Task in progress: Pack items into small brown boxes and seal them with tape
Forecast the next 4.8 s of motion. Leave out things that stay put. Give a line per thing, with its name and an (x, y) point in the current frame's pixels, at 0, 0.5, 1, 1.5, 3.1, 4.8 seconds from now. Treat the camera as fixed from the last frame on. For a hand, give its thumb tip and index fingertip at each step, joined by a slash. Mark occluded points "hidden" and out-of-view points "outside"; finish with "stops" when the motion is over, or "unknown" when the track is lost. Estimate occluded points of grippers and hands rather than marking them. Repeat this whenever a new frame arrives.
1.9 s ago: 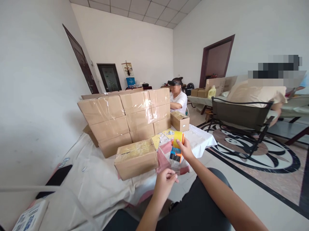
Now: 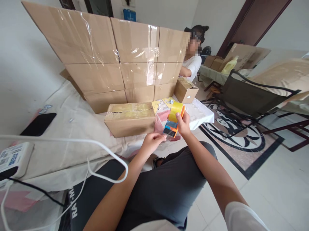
left hand: (168, 136)/(165, 142) (168, 135)/(163, 142) (165, 133)/(164, 137) (166, 135)/(161, 139) (167, 140)/(167, 146) (170, 142)/(171, 151)

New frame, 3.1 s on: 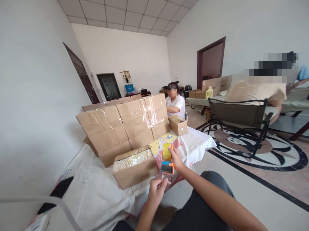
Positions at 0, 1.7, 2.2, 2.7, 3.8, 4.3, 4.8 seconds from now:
orange and blue tape dispenser with yellow roll: (168, 158) hidden (171, 165) (176, 159) hidden (171, 163) (171, 164)
left hand: (168, 178)/(172, 186) (168, 180)/(174, 190) (170, 183)/(174, 194) (168, 176)/(172, 189) (166, 178)/(166, 182) stops

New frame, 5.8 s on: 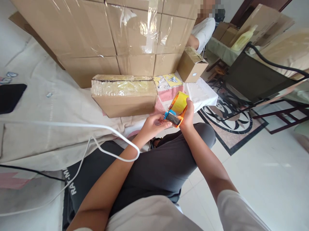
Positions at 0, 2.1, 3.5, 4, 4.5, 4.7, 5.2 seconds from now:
orange and blue tape dispenser with yellow roll: (177, 109) hidden hidden (186, 99) (168, 92) stops
left hand: (172, 123)/(166, 125) (181, 127)/(168, 131) (170, 127)/(162, 128) (109, 96)/(114, 111) (107, 95)/(111, 105) (108, 96)/(114, 105) (94, 97)/(101, 107)

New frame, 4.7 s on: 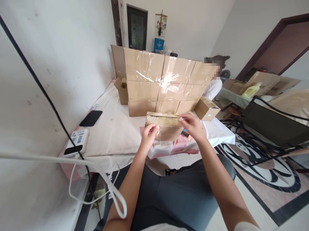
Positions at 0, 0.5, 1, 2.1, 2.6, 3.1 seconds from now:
left hand: (159, 126)/(158, 131) (147, 125)/(147, 131) (155, 129)/(154, 122) (152, 130)/(144, 121) (153, 132)/(145, 123) (153, 132)/(146, 124)
right hand: (179, 120)/(178, 118) (168, 114)/(168, 117) (152, 113)/(153, 113) (171, 146)/(182, 121) stops

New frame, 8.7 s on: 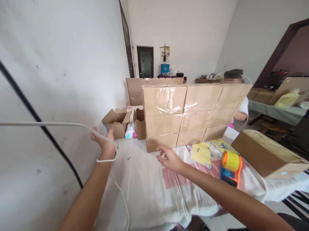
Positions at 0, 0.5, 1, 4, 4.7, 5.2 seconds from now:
small brown box with open flaps: (117, 123) (115, 119) (114, 117) outside outside outside
pink and teal soft pack of wipes: (131, 131) (130, 130) hidden (203, 172) (215, 172) (273, 171)
right hand: (158, 155)/(157, 150) (130, 134)/(128, 136) unknown

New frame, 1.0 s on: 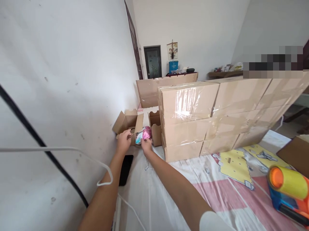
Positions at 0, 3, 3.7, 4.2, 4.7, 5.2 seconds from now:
pink and teal soft pack of wipes: hidden (250, 200) (273, 205) outside outside outside
left hand: (130, 137)/(132, 138) outside outside outside outside outside

